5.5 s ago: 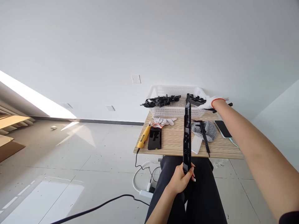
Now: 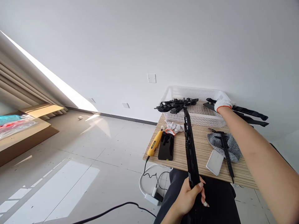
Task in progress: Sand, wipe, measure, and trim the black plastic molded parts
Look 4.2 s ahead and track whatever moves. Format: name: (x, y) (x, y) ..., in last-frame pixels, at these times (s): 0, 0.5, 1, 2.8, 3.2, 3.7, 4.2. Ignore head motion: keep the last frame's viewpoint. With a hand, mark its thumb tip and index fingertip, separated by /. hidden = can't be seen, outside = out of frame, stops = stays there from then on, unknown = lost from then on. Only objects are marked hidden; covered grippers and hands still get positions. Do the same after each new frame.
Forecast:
long black plastic molded part: (191, 156) (195, 159) (199, 165) (203, 165) (204, 165) (202, 163) (205, 162)
black caliper: (226, 151) (226, 151) (226, 151) (240, 149) (256, 142) (239, 172) hidden
bunch of black plastic strips: (238, 113) (242, 116) (249, 122) stops
left hand: (203, 183)/(204, 183) (207, 185)/(207, 185) (212, 191)/(210, 189) (215, 197)/(213, 197) (214, 199)/(213, 199) (214, 198)/(213, 198) (216, 204)/(213, 202)

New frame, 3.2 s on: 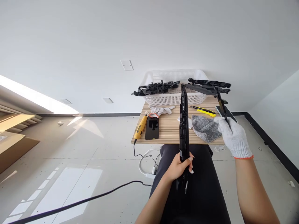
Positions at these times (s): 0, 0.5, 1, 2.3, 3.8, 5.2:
long black plastic molded part: (184, 136) (183, 134) (184, 133) (189, 135) (191, 134) (189, 130)
black caliper: (222, 107) (214, 135) hidden (209, 86) (213, 87) (207, 111)
left hand: (192, 157)/(193, 159) (191, 157)/(193, 158) (193, 160)/(193, 161) (195, 169)/(194, 170) stops
right hand: (218, 120)/(215, 120) (225, 140)/(227, 146) unknown

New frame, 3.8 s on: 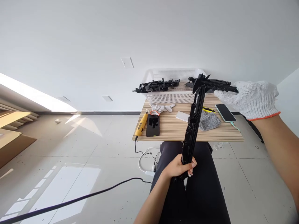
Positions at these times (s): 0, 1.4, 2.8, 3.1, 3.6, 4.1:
long black plastic molded part: (192, 131) (190, 127) (182, 122) (183, 122) (184, 122) (184, 118)
black caliper: (214, 85) (208, 108) hidden (189, 119) (190, 120) (192, 127)
left hand: (196, 165)/(195, 165) (195, 164)/(194, 164) (186, 160)/(190, 147) (184, 161)/(190, 147) (184, 161)/(190, 146) (186, 153)/(181, 137)
right hand: (217, 92)/(234, 93) (212, 110)/(229, 113) unknown

